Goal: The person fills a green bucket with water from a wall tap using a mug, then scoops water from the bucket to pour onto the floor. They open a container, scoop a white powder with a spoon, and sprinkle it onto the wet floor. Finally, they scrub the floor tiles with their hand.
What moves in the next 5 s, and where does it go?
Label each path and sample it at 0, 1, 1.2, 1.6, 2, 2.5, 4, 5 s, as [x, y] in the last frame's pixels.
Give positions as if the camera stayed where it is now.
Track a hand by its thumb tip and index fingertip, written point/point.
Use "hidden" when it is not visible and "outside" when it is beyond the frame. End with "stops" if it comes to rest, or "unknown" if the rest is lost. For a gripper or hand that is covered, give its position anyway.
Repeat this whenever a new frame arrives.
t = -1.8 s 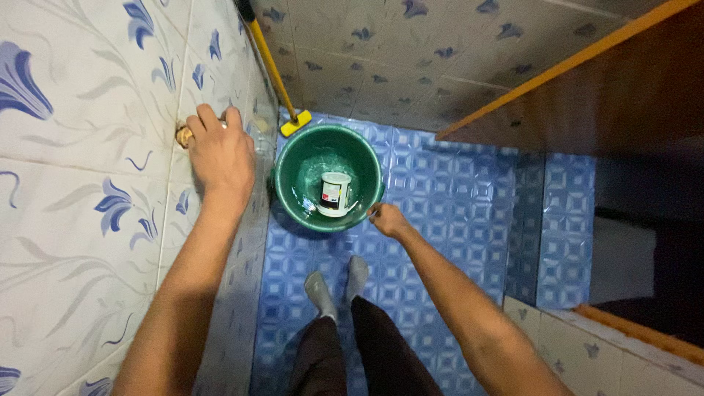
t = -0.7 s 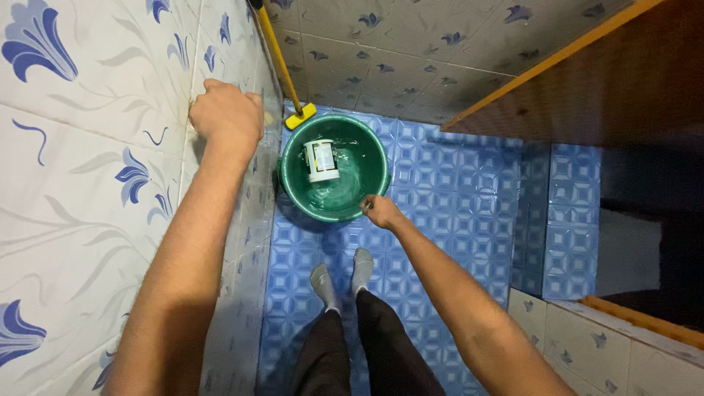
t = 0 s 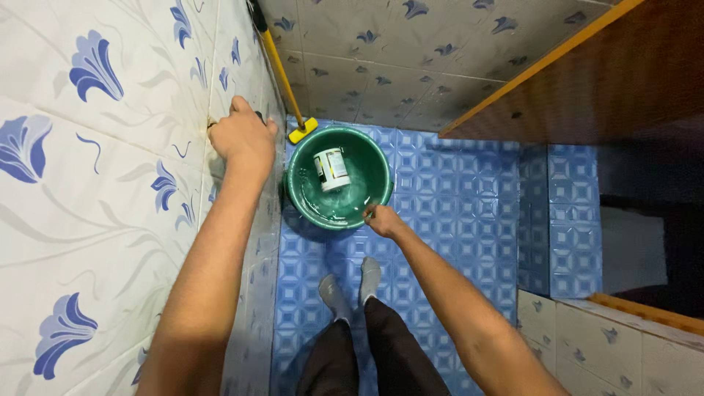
white plastic mug with printed label: [331, 169] [331, 169] [331, 169] [331, 169] [349, 171] [353, 176] [389, 160] [423, 174]
black and silver tap knob: [244, 123] [261, 122] [261, 122] [261, 122] [261, 122] [261, 122] [249, 122] [250, 125]
left hand: [272, 118]/[232, 110] [329, 148]/[340, 129] [338, 158]/[346, 144] [333, 164]/[335, 149] [332, 166]/[331, 155] [337, 162]/[335, 150] [278, 124]/[246, 111] [275, 124]/[244, 115]
right hand: [367, 220]/[367, 215] [355, 200]/[347, 195] [351, 201]/[344, 192] [357, 207]/[342, 194] [356, 180]/[356, 168] [358, 174]/[367, 171] [409, 179]/[398, 191] [452, 193]/[426, 200]

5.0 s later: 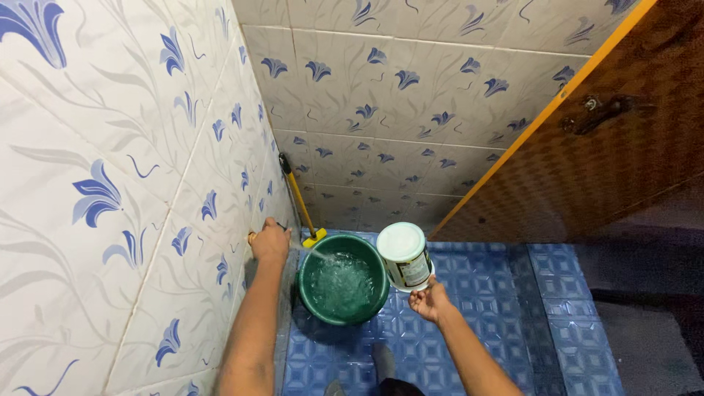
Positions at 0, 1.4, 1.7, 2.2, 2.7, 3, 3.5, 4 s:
white plastic mug with printed label: [406, 256] [449, 283] [450, 285] [447, 283] [449, 284] [448, 282] [443, 283] [430, 279]
right hand: [431, 269]/[412, 277] [442, 287]/[446, 286] [442, 290]/[444, 290] [439, 293]/[442, 293] [443, 295]/[444, 296] [442, 296]/[443, 295] [441, 298]/[442, 295] [429, 289]/[429, 286]

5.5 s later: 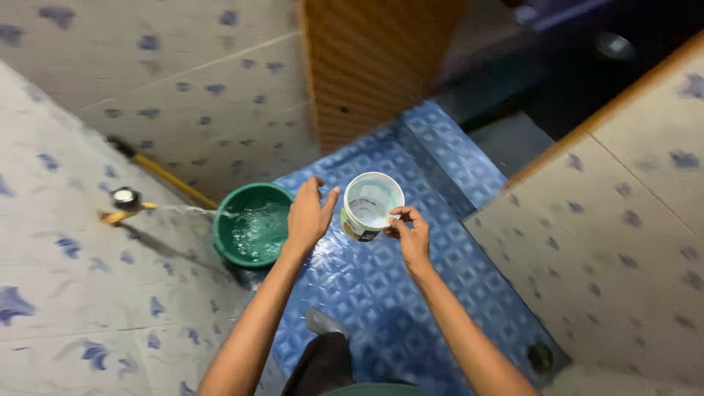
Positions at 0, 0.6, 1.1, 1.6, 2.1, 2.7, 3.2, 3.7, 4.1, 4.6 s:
white plastic mug with printed label: [371, 206] [622, 324] outside outside outside outside hidden hidden hidden hidden
left hand: [337, 190]/[320, 184] [543, 269]/[527, 254] [693, 371]/[683, 348] outside outside [626, 267]/[613, 246] [411, 221]/[397, 211] [261, 229]/[250, 226] [189, 227]/[176, 225] [137, 209]/[121, 207]
right hand: [394, 220]/[393, 214] [604, 346]/[610, 343] outside outside outside [677, 387]/[660, 387] [515, 258]/[510, 259] [371, 219]/[368, 218] [286, 200]/[286, 200] [222, 168]/[221, 168]

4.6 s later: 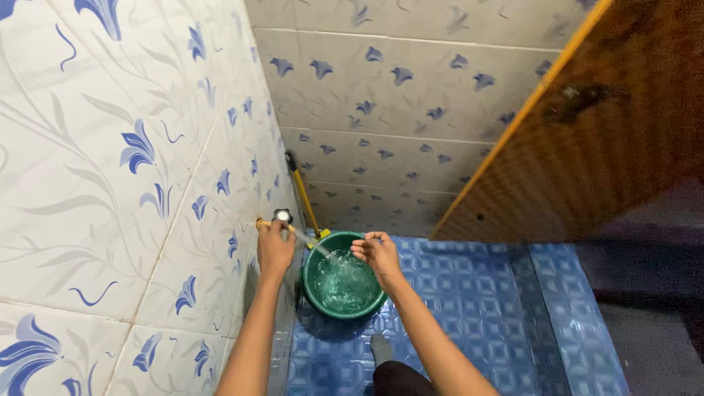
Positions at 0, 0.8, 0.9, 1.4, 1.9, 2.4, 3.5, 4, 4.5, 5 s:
left hand: [293, 231]/[284, 223] [287, 229]/[283, 209] [286, 229]/[285, 209] [282, 225]/[287, 210] [292, 223]/[282, 213] [289, 213]/[275, 214] [288, 224]/[285, 210] [291, 216]/[276, 210] [290, 209]/[269, 208] [287, 227]/[283, 204]
right hand: [369, 237]/[368, 235] [363, 241]/[360, 238] [364, 251]/[360, 248] [381, 261]/[378, 257] [394, 263]/[393, 259] [401, 264]/[399, 262] [406, 268]/[404, 265] [409, 271]/[408, 268] [411, 271]/[409, 268] [402, 271]/[400, 270]

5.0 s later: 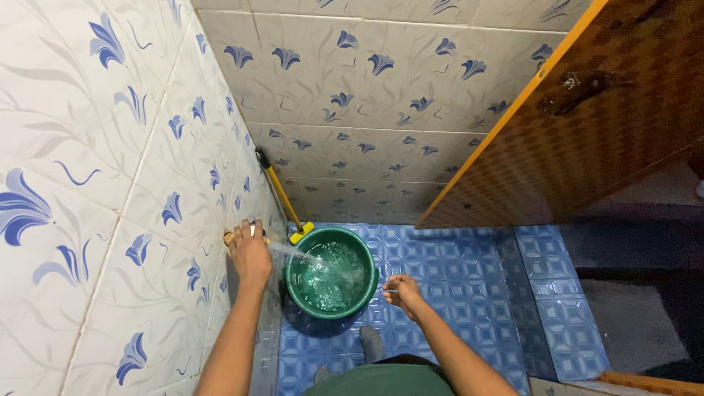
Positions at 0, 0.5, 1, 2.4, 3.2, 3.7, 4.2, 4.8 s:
black and silver tap knob: [251, 231] [253, 233] [254, 231] [279, 223] stops
left hand: [263, 243]/[257, 218] [263, 238]/[258, 222] [264, 238]/[252, 223] [307, 249]/[303, 235] outside/[530, 395] outside outside outside
right hand: [391, 279]/[389, 277] [390, 289]/[387, 286] [393, 296]/[392, 294] [420, 328]/[419, 320] outside outside outside outside

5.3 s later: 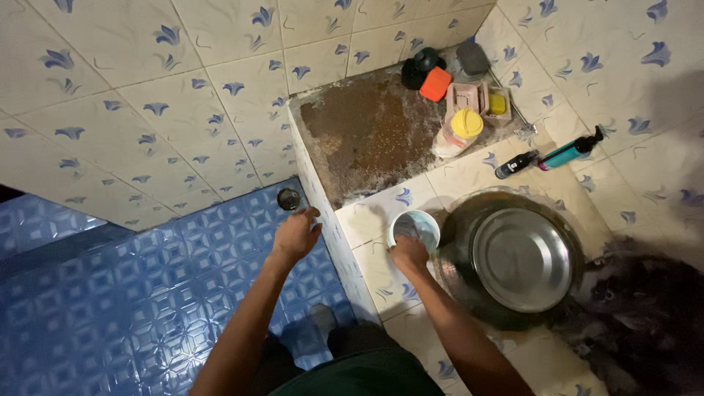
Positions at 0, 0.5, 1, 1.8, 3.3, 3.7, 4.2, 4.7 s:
white plastic mug with printed label: [414, 234] [363, 242] [242, 330] outside outside outside outside outside
left hand: [318, 228]/[317, 215] [269, 252]/[264, 240] outside outside outside outside outside outside
right hand: [389, 250]/[396, 245] [363, 247]/[367, 239] [234, 361]/[232, 348] outside outside outside outside outside

